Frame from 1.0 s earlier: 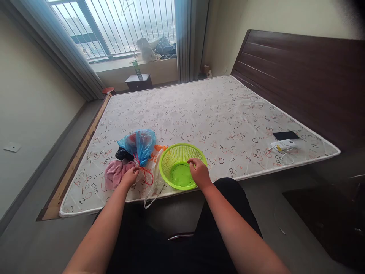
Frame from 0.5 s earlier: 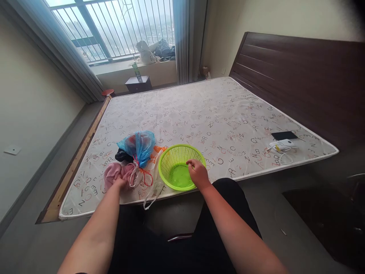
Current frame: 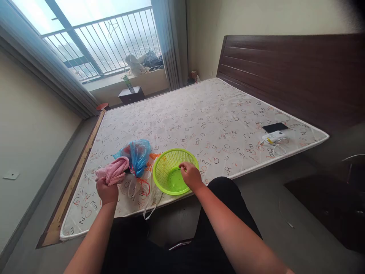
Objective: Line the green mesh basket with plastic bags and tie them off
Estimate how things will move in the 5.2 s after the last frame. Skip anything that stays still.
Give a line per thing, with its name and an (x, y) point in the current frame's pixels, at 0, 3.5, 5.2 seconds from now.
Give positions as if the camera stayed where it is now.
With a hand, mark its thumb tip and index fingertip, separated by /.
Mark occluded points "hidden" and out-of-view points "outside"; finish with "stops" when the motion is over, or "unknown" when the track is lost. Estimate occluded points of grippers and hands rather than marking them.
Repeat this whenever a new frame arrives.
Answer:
pink cloth: (113, 171) (163, 177) (118, 194)
white plastic bag with orange print: (146, 181) (146, 181) (135, 171)
right hand: (182, 167)/(178, 167) (144, 179)/(145, 172) (188, 204)/(182, 207)

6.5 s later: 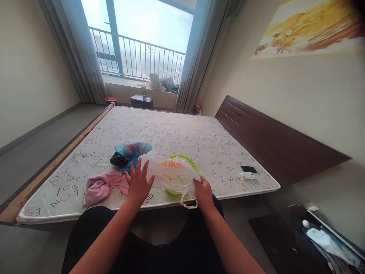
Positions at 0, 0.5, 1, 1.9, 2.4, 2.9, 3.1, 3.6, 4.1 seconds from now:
white plastic bag with orange print: (171, 173) (184, 173) (185, 173) (178, 179) (176, 188) (174, 182) (176, 183) (176, 192) (172, 184)
left hand: (152, 176)/(149, 163) (169, 169)/(176, 166) (165, 163)/(165, 160) unknown
right hand: (193, 177)/(190, 179) (193, 175)/(192, 175) (205, 177)/(204, 177) (201, 173)/(200, 174) (196, 176)/(192, 177) (194, 180)/(190, 175) (194, 180)/(189, 177) (194, 182)/(189, 181) (183, 195)/(179, 192)

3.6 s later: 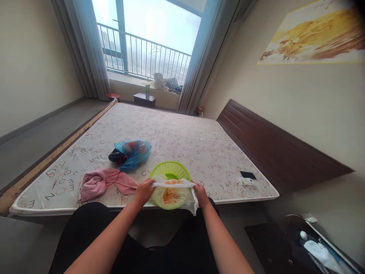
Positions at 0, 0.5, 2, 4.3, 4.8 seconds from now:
white plastic bag with orange print: (173, 193) (169, 185) (167, 198) (162, 187) (165, 183)
green mesh basket: (171, 183) (171, 183) (167, 200) (163, 189) (165, 185)
left hand: (154, 186)/(156, 183) (152, 183)/(154, 178) (151, 178)/(152, 178) (139, 173)/(139, 170) (149, 183)/(153, 173)
right hand: (192, 184)/(187, 183) (179, 196)/(176, 193) (183, 175)/(183, 176) (180, 186)/(180, 183) (179, 186)/(178, 183)

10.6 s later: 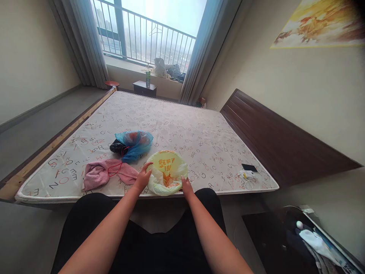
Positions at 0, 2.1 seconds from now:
white plastic bag with orange print: (167, 174) (178, 180)
green mesh basket: (167, 175) (178, 182)
left hand: (150, 170)/(153, 163) (159, 181)/(162, 165)
right hand: (182, 176)/(181, 174) (168, 176)/(168, 172)

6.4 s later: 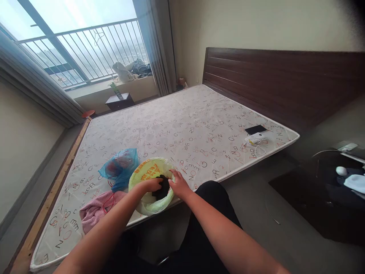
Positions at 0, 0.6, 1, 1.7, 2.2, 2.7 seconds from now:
white plastic bag with orange print: (151, 181) (156, 181) (152, 181) (150, 191) (154, 195) (154, 201)
green mesh basket: (152, 187) (143, 195) (119, 210) stops

